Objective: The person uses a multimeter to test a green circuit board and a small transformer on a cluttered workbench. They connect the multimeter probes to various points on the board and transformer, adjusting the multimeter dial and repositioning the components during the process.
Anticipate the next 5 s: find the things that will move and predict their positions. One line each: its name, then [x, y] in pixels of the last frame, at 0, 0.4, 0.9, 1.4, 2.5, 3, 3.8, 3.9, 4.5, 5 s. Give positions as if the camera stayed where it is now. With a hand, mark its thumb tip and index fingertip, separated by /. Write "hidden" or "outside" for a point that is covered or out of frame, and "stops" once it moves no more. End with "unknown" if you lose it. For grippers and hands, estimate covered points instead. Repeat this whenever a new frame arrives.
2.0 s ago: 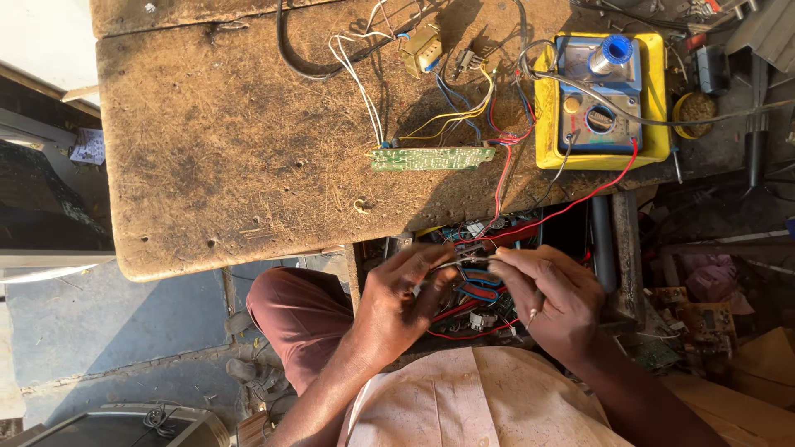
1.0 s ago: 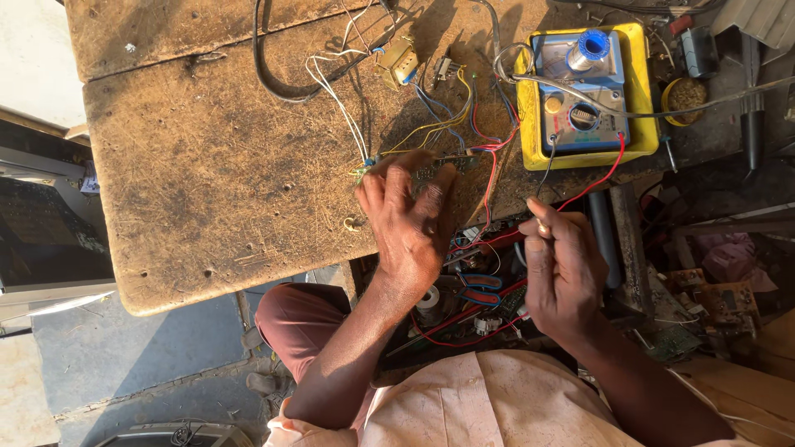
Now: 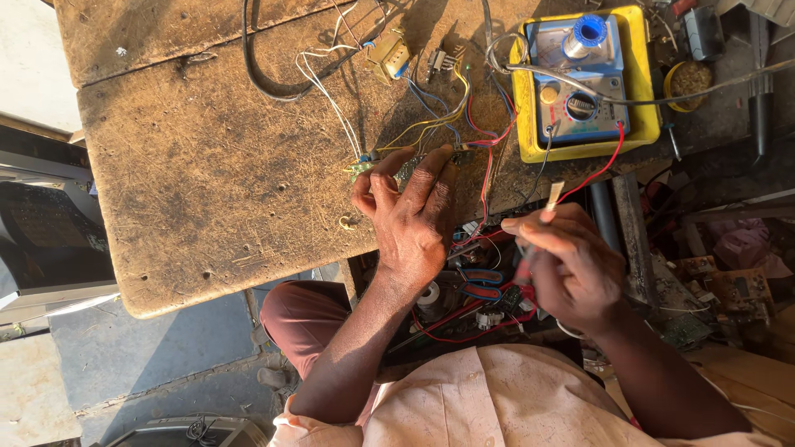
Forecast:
red multimeter probe: [538, 238] [515, 239] [499, 224] [502, 220] [508, 220] [505, 223] [503, 222] [503, 222] [514, 216] [510, 216]
right hand: [533, 239]/[526, 227] [488, 214]/[493, 200] [482, 200]/[481, 184] [486, 200]/[485, 181] [487, 201]/[488, 185] [484, 199]/[485, 184] [485, 201]/[485, 179] [484, 200]/[485, 180] [494, 196]/[494, 181] [489, 193]/[491, 180]

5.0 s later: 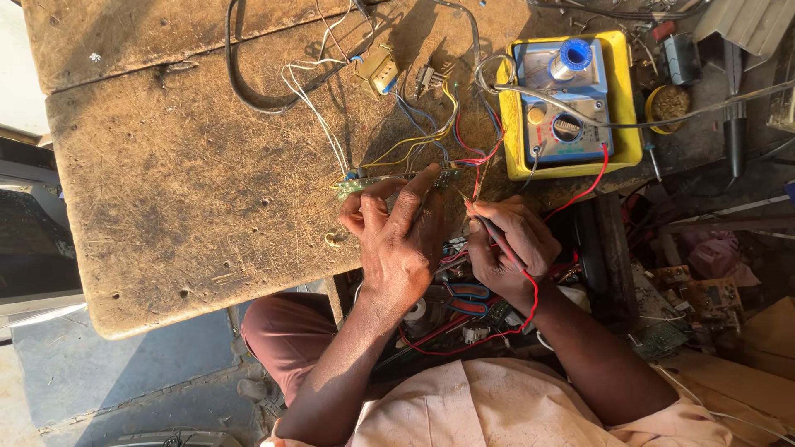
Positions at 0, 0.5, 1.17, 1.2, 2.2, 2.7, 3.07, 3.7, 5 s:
left hand: [442, 215]/[437, 181] [446, 215]/[444, 190] [441, 224]/[444, 194] [441, 224]/[444, 194] [446, 217]/[448, 192] [443, 222]/[443, 192] [444, 218]/[443, 192] [449, 220]/[450, 192] [442, 225]/[438, 197]

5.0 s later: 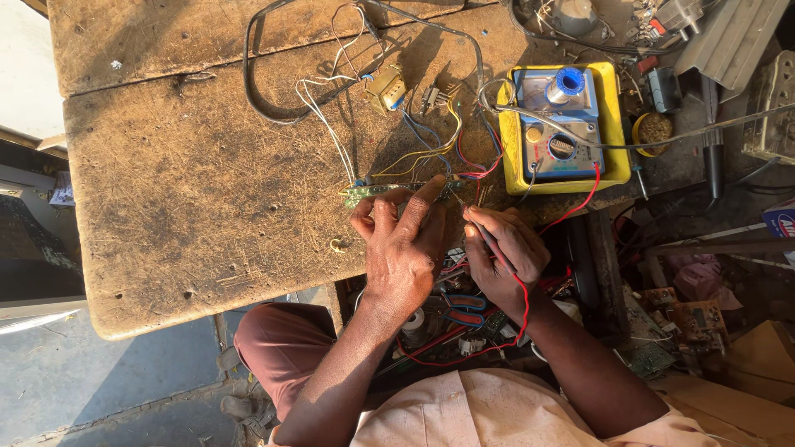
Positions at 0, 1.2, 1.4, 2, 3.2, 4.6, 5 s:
red multimeter probe: [492, 243] [495, 247] [492, 244] [492, 247] [653, 71] [497, 239] [494, 236]
blue solder spool: [565, 86] [565, 86] [565, 86] [565, 86] [625, 61] [626, 69] [626, 69]
right hand: [471, 223]/[473, 209] [473, 226]/[477, 209] [471, 224]/[475, 210] [470, 225]/[473, 210] [614, 72]/[638, 49] [473, 217]/[480, 207] [470, 217]/[477, 202]

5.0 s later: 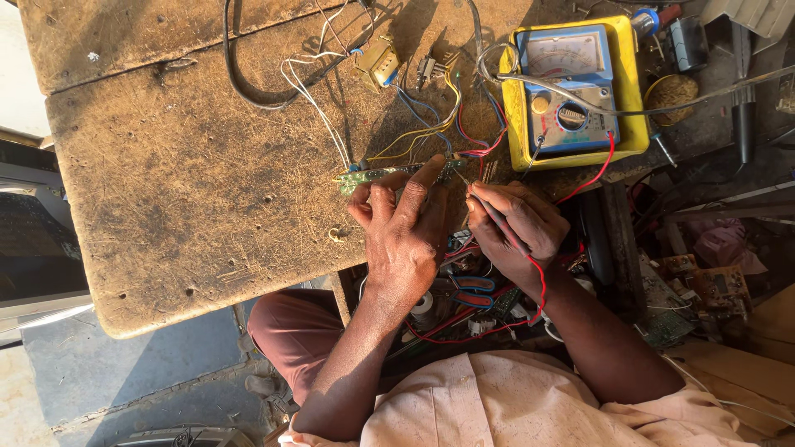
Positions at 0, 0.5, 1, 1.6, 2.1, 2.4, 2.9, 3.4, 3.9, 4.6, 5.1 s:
red multimeter probe: [498, 220] [498, 221] [504, 224] [500, 224] [498, 223] [497, 223] [495, 232] [517, 239] [523, 276] [479, 328] [544, 254]
left hand: [452, 210]/[448, 180] [455, 216]/[452, 186] [450, 213]/[452, 185] [448, 214]/[447, 184] [450, 212]/[446, 184] [450, 212]/[445, 184] [445, 222]/[448, 188] [441, 267]/[442, 242] [377, 319]/[366, 312] [438, 359]/[432, 334] [381, 257]/[371, 226]
right hand: [472, 200]/[478, 185] [473, 200]/[480, 185] [474, 203]/[483, 184] [471, 201]/[478, 186] [470, 200]/[476, 185] [469, 200]/[476, 185] [468, 206]/[472, 195] [490, 216]/[492, 194] [501, 247]/[504, 244] [477, 320]/[455, 304] [507, 234]/[515, 222]

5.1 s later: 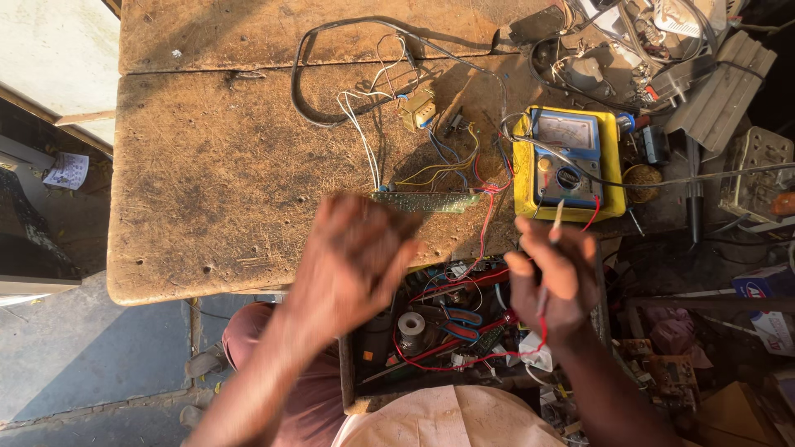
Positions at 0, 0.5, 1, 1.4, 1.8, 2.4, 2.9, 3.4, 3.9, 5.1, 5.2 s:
red multimeter probe: [549, 267] [589, 276] [584, 281] [594, 272] [582, 257] [577, 231] [541, 205] [552, 181] [534, 190] [575, 130] [585, 138]
small metal switch with yellow wires: [458, 123] [465, 118] [472, 113] [487, 112] [488, 123] [491, 130] [503, 142] [503, 150] [501, 152] [488, 135] [491, 130]
left hand: [417, 248]/[415, 220] [445, 126]/[468, 109] [459, 107]/[468, 111] [480, 123]/[517, 91] [477, 140]/[514, 101] [486, 160]/[517, 109] [492, 184]/[519, 119] [495, 193]/[520, 124] [498, 188]/[514, 119] [494, 171]/[502, 98] [493, 164]/[501, 93]
right hand: [520, 248]/[529, 238] [568, 248]/[582, 227] [568, 255]/[576, 235] [578, 249]/[600, 223] [563, 233]/[582, 208] [555, 212]/[567, 188] [518, 175]/[526, 159] [520, 165]/[538, 147] [499, 167]/[519, 157] [520, 123]/[544, 115] [541, 129]/[558, 120]

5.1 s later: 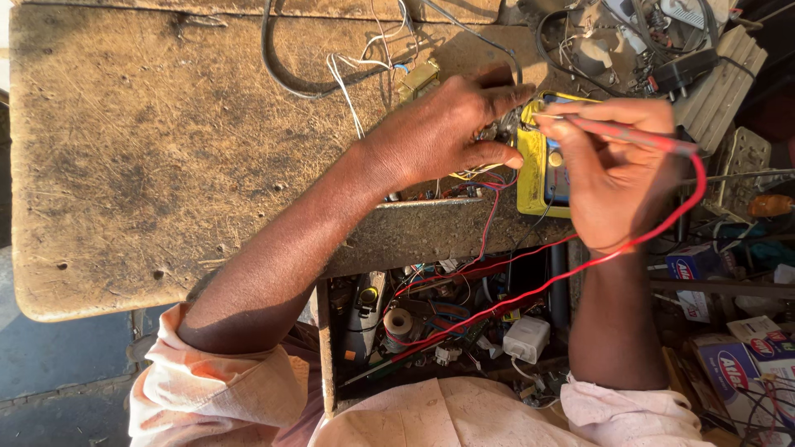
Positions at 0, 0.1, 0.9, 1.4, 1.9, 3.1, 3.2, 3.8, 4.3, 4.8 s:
red multimeter probe: [627, 134] [640, 145] [619, 195] [621, 192] [607, 193] [601, 197] [602, 197] [586, 185] [575, 184] [563, 183]
small metal switch with yellow wires: [504, 124] [508, 119] [469, 104] [446, 98] [444, 102] [462, 131] [463, 131] [512, 129] [513, 133] [514, 136]
left hand: [516, 170]/[534, 84] [515, 161]/[533, 78] [473, 148]/[489, 82] [457, 141]/[447, 95] [457, 144]/[428, 117] [481, 162]/[445, 137] [483, 164]/[447, 135] [511, 170]/[530, 103] [508, 185]/[541, 99] [510, 186]/[537, 101]
right hand: [560, 118]/[591, 112] [585, 128]/[610, 121] [584, 179]/[602, 163] [585, 174]/[603, 159] [573, 178]/[591, 159] [567, 181]/[586, 164] [567, 181]/[585, 164] [546, 167]/[566, 148] [534, 163]/[557, 149] [527, 156]/[548, 149]

